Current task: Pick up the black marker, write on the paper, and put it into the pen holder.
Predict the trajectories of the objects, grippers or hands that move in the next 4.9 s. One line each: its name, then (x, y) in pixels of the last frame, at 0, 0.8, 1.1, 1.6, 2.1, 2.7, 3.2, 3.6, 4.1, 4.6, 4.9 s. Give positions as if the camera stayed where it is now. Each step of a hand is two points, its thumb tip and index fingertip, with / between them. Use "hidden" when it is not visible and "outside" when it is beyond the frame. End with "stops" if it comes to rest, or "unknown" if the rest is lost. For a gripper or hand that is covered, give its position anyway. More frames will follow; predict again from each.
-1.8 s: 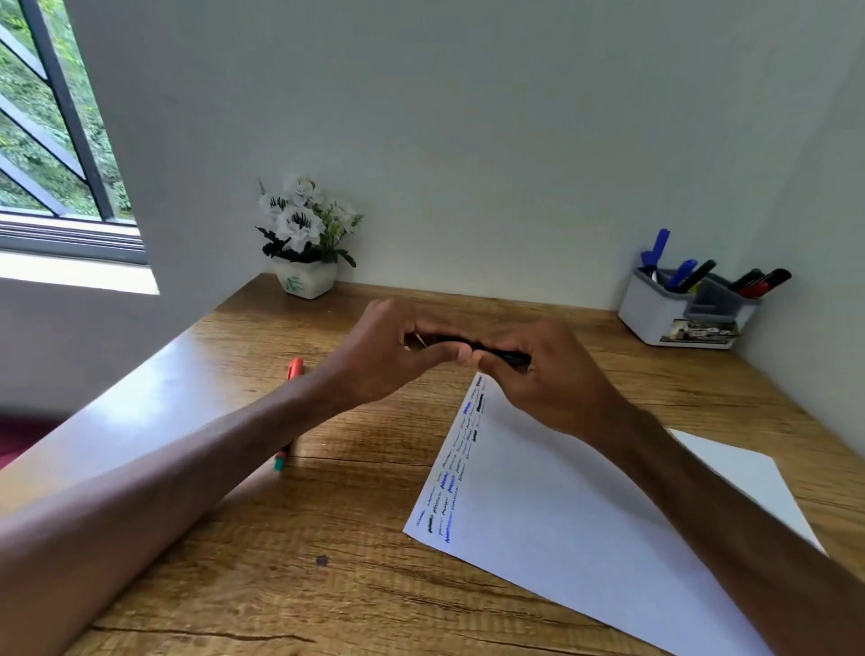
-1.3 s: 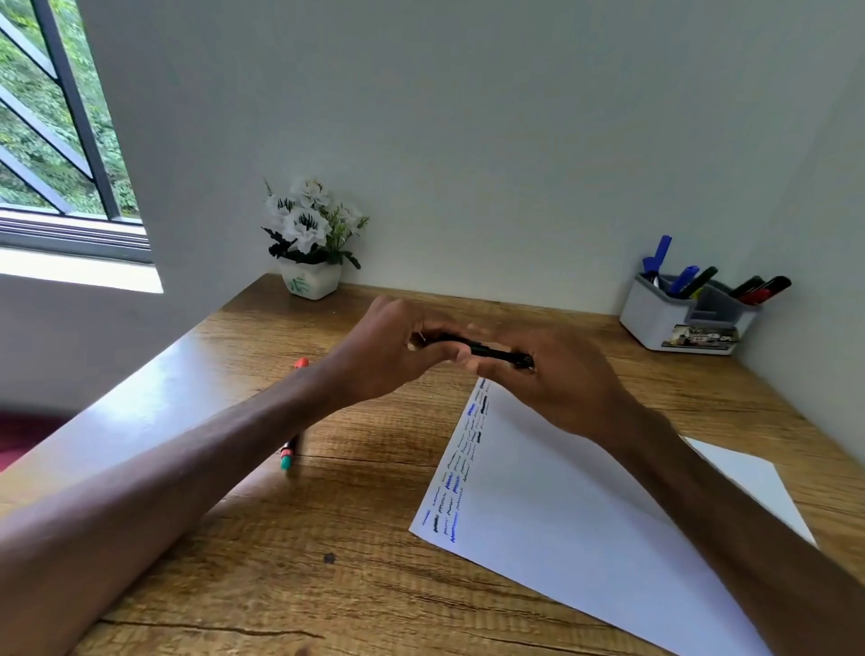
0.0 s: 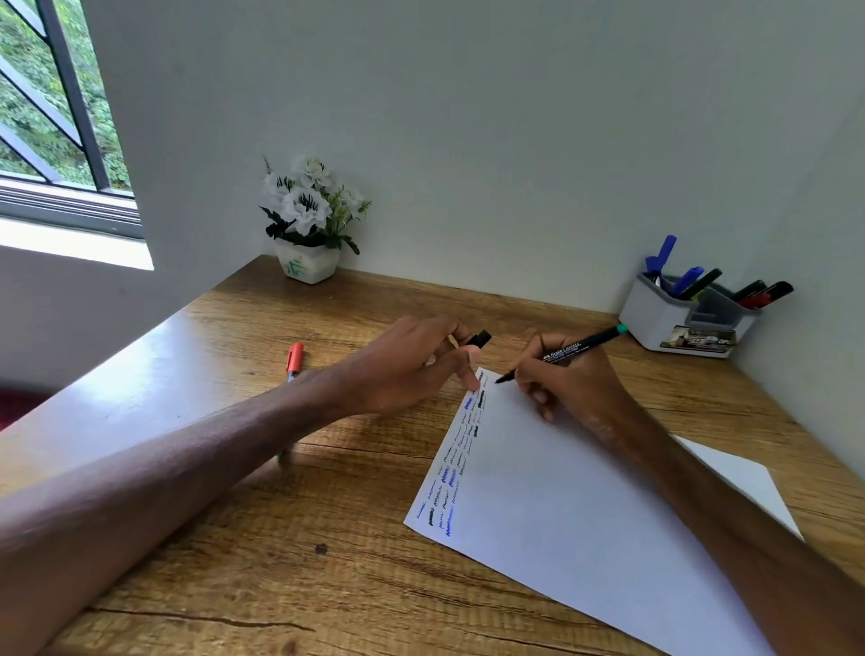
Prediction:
black marker: (562, 353) (551, 360) (552, 359) (552, 356) (551, 354) (558, 348) (577, 321) (554, 330) (545, 329) (539, 307) (662, 293)
black marker cap: (477, 341) (479, 341) (479, 342) (480, 343) (480, 344) (480, 344) (467, 333) (472, 341) (481, 341) (505, 286) (652, 258)
left hand: (478, 350)/(473, 353) (482, 352)/(476, 356) (480, 352)/(475, 355) (478, 353)/(475, 354) (478, 352)/(472, 351) (480, 352)/(474, 356) (468, 347)/(466, 335) (472, 350)/(471, 335) (478, 345)/(477, 342) (530, 296)/(524, 293) (635, 286)/(616, 285)
right hand: (512, 372)/(517, 378) (506, 373)/(510, 382) (507, 373)/(511, 381) (508, 371)/(512, 378) (509, 368)/(510, 377) (515, 362)/(515, 370) (540, 316)/(521, 314) (517, 332)/(508, 330) (504, 336)/(503, 334) (546, 323)/(546, 301) (643, 284)/(651, 267)

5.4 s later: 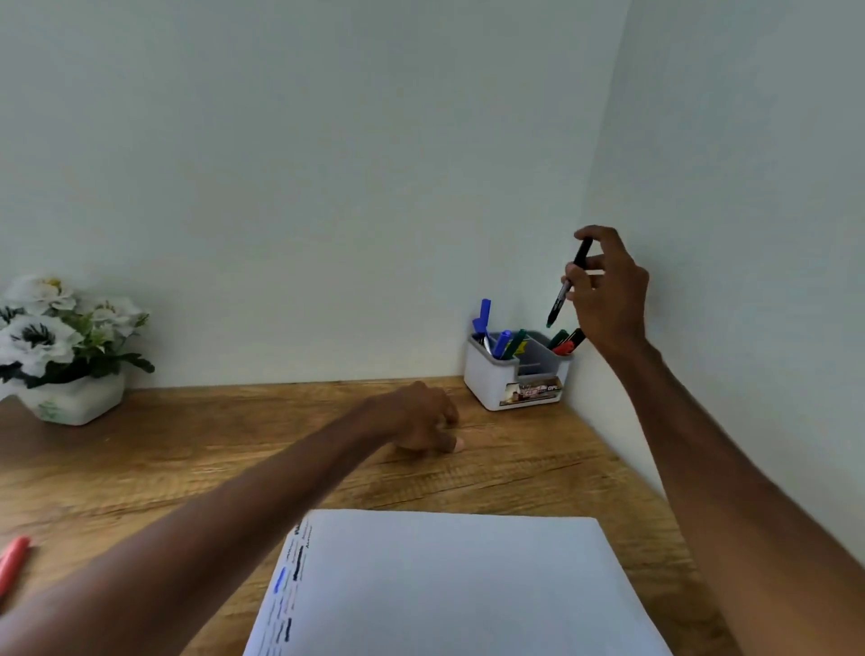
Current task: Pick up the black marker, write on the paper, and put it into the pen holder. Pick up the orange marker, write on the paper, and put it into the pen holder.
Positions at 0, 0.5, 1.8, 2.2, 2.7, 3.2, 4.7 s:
black marker: (569, 281) (551, 334) hidden hidden hidden hidden hidden
orange marker: (8, 573) (8, 573) (19, 654) (269, 418) (344, 478) (351, 458) (394, 458)
black marker cap: (584, 252) (552, 329) hidden hidden hidden hidden hidden
orange marker cap: (12, 561) (12, 561) hidden (210, 470) (299, 492) (283, 470) (280, 485)
left hand: (464, 439)/(458, 414) (463, 441)/(456, 417) (90, 462)/(93, 471) (187, 479)/(229, 490) (308, 502)/(318, 474) (275, 485)/(281, 471) (279, 506)/(288, 516)
right hand: (578, 268)/(581, 238) (561, 311)/(553, 326) outside (218, 464)/(227, 436) (313, 496)/(308, 505) (323, 441)/(329, 484) (334, 495)/(330, 502)

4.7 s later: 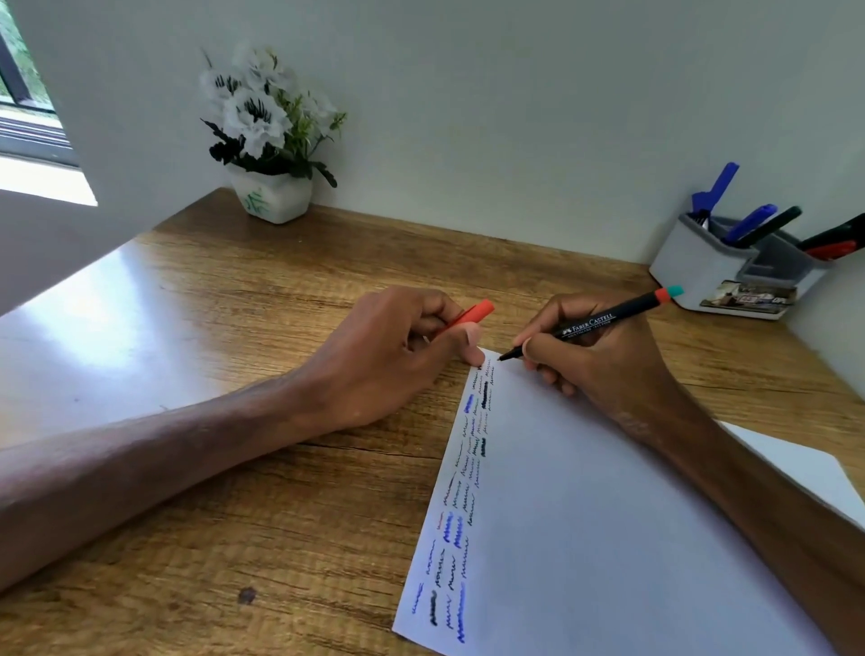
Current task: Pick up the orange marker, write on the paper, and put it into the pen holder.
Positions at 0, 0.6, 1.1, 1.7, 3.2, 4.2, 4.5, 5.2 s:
orange marker: (591, 323) (586, 326) (586, 325) (586, 321) (553, 312) (593, 293) (692, 263) (857, 201)
orange marker cap: (472, 315) (471, 317) (473, 317) (472, 316) (468, 327) (565, 253) (730, 221) outside
left hand: (479, 333)/(482, 346) (477, 333)/(480, 344) (475, 335)/(478, 344) (476, 335)/(479, 344) (484, 343)/(499, 310) (585, 263)/(572, 250) (624, 284)/(615, 264) (620, 337)/(607, 306)
right hand: (527, 340)/(521, 346) (520, 344)/(515, 351) (521, 341)/(516, 346) (524, 335)/(517, 342) (504, 323)/(505, 321) (574, 273)/(567, 259) (700, 230)/(725, 202) outside

